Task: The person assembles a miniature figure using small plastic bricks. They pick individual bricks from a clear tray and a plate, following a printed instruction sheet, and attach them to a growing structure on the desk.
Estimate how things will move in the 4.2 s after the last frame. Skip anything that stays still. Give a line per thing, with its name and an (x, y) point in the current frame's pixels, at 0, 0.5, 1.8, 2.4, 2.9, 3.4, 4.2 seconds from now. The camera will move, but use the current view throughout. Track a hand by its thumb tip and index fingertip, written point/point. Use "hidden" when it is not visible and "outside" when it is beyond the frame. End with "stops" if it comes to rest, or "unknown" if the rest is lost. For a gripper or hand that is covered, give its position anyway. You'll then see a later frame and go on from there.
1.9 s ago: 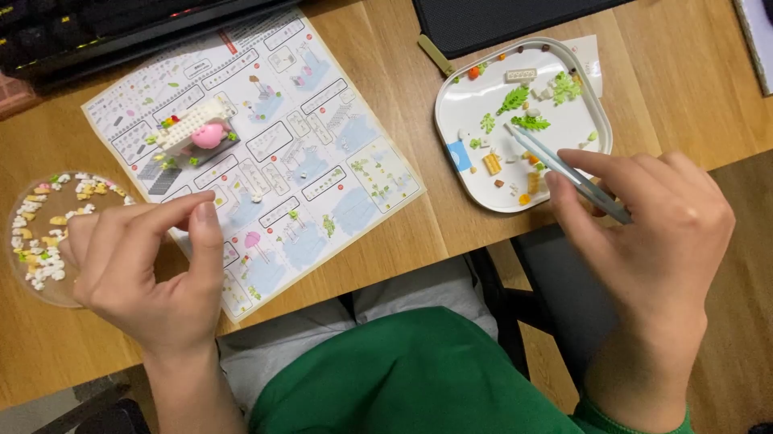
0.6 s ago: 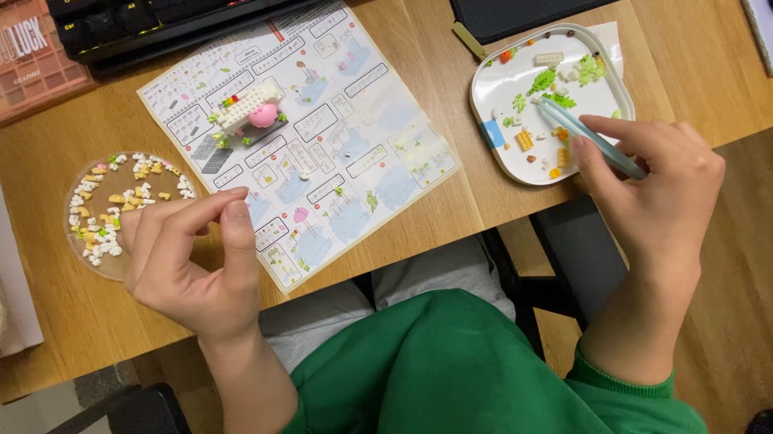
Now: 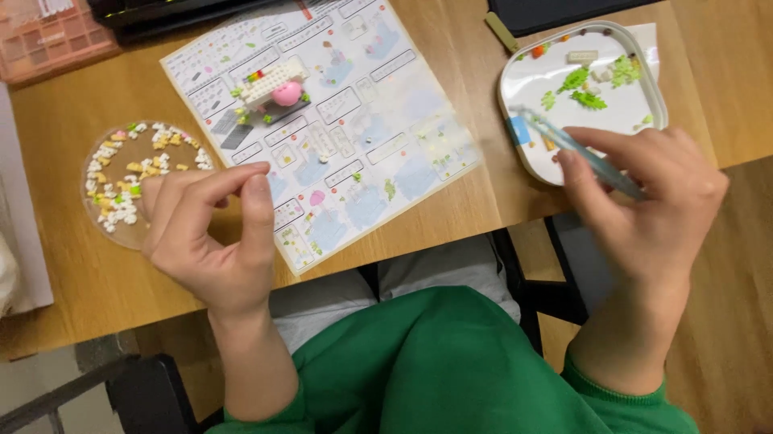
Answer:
light blue tweezers: (580, 153) (436, 173) (608, 117) hidden hidden hidden hidden
small white brick: (516, 110) (366, 158) (344, 148) stops
right hand: (568, 144)/(572, 136) (424, 170)/(424, 161) (598, 144)/(610, 136) unknown

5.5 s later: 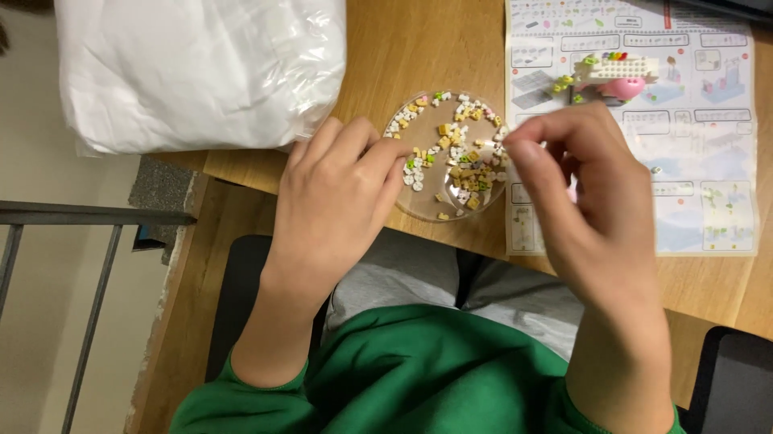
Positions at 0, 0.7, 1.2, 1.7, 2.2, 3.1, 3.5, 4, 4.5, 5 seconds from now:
small white brick: (505, 143) (617, 175) (606, 207) (563, 225) (601, 231) (602, 247) (582, 262) (574, 282) (577, 262) (564, 238)
small white brick: hidden hidden (419, 155) (512, 183) (561, 215) (582, 250) (566, 265) (564, 279) (496, 247) hidden
left hand: (393, 155)/(401, 155) (414, 162)/(400, 154) (429, 157)/(414, 152) (509, 182)/(507, 195) (564, 215)/(549, 235) (580, 239)/(588, 266) (566, 256)/(564, 283) (566, 267)/(540, 292) (486, 250)/(495, 256) (422, 195)/(420, 193)
right hand: (520, 141)/(512, 151) (622, 176)/(614, 186) (620, 202)/(612, 208) (582, 234)/(569, 210) (612, 234)/(594, 208) (615, 253)/(605, 234) (581, 272)/(607, 246) (580, 285)/(616, 269) (573, 263)/(611, 262) (568, 231)/(574, 226)

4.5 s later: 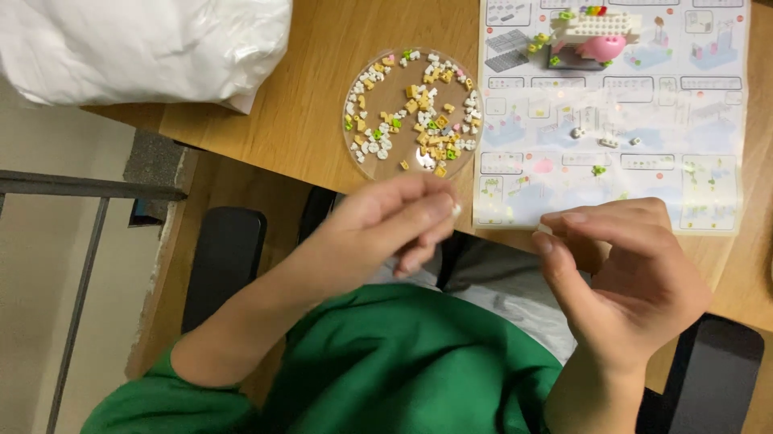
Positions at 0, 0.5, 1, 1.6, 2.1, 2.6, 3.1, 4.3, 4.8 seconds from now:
small white brick: (543, 228) (538, 205) (507, 214) (437, 220) (406, 224) (374, 224) (367, 213) (354, 175) (343, 204)
left hand: (445, 210)/(456, 218) (385, 154)/(382, 151) (389, 148)/(387, 153) (360, 160)/(364, 152) (367, 214)/(363, 193) (358, 223)/(356, 203) (358, 208)/(360, 197) (343, 170)/(343, 155) (324, 204)/(326, 181)
right hand: (540, 229)/(577, 227) (538, 197)/(543, 190) (484, 207)/(515, 207) (417, 219)/(444, 213) (396, 225)/(409, 215) (385, 220)/(372, 214) (389, 223)/(363, 201) (398, 136)/(410, 141) (356, 194)/(346, 199)

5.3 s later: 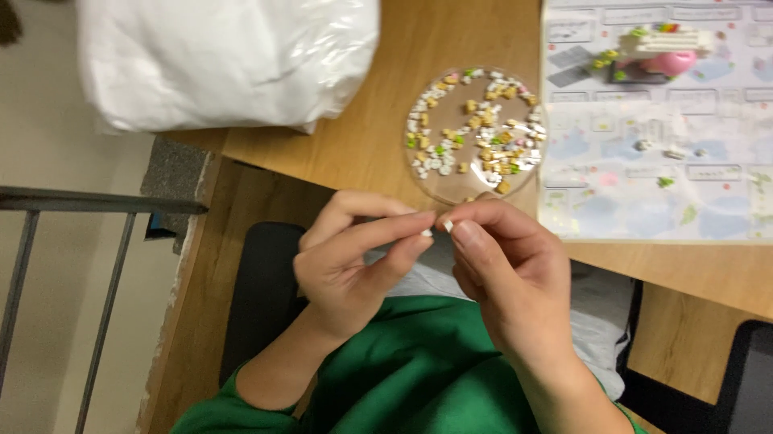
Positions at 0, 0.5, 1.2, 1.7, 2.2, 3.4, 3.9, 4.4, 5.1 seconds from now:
small white brick: (426, 234) (488, 217) (568, 194) stops
small white brick: (448, 225) (651, 208) (623, 198) stops
left hand: (424, 231)/(423, 215) (514, 238)/(523, 234) (552, 197)/(565, 187) (470, 160)/(496, 116) (469, 166)/(481, 107) (493, 150)/(489, 101) (407, 155)/(397, 134) (448, 197)/(396, 138) (449, 196)/(391, 137)
right hand: (463, 227)/(447, 222) (656, 204)/(665, 206) (634, 195)/(645, 187) (645, 189)/(658, 190) (651, 193)/(654, 194) (653, 196)/(658, 197) (626, 192)/(624, 187) (439, 169)/(429, 112) (470, 192)/(444, 169)

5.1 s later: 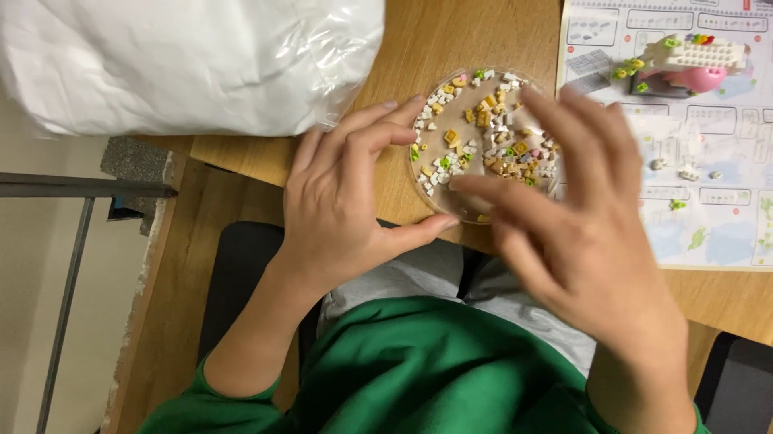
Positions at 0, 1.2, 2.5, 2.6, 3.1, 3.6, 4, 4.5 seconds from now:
small white brick: (589, 210) (589, 210) (589, 210) (589, 210) (589, 210) (583, 207) (579, 204) (573, 201)
small white brick: (643, 214) (643, 214) (643, 214) (643, 214) (643, 214) (643, 214) (643, 214) (616, 205)
left hand: (462, 209)/(402, 143) (465, 209)/(420, 143) (569, 241)/(573, 179) (687, 281)/(690, 225) outside outside (664, 217)/(656, 203) (598, 200)/(604, 184)
right hand: (491, 211)/(461, 182) (538, 213)/(532, 150) outside outside outside outside (742, 266)/(753, 259) (636, 205)/(647, 193)

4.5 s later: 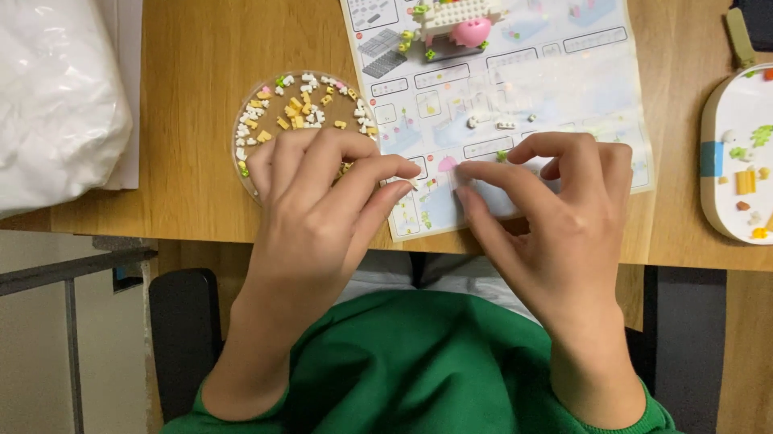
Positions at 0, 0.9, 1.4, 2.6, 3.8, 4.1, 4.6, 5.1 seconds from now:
clear round tray of bricks: (306, 142) (306, 142) (306, 142) (306, 142) (267, 122) (256, 118) stops
small white brick: (414, 183) (493, 222) hidden hidden hidden hidden hidden hidden
small white brick: (460, 177) (498, 201) hidden hidden hidden (552, 164) (503, 138) (503, 138)
left hand: (409, 183)/(408, 167) (478, 210)/(485, 198) (469, 213)/(483, 203) (288, 160)/(290, 146) (316, 163)/(302, 119) (393, 204)/(388, 177) (434, 196)/(447, 182) (432, 192)/(447, 183)
right hand: (466, 176)/(468, 164) (513, 201)/(507, 166) (489, 218)/(506, 169) (485, 176)/(486, 170) (515, 171)/(542, 167) (558, 161)/(597, 161) (548, 145)/(566, 129) (568, 139)/(580, 118)

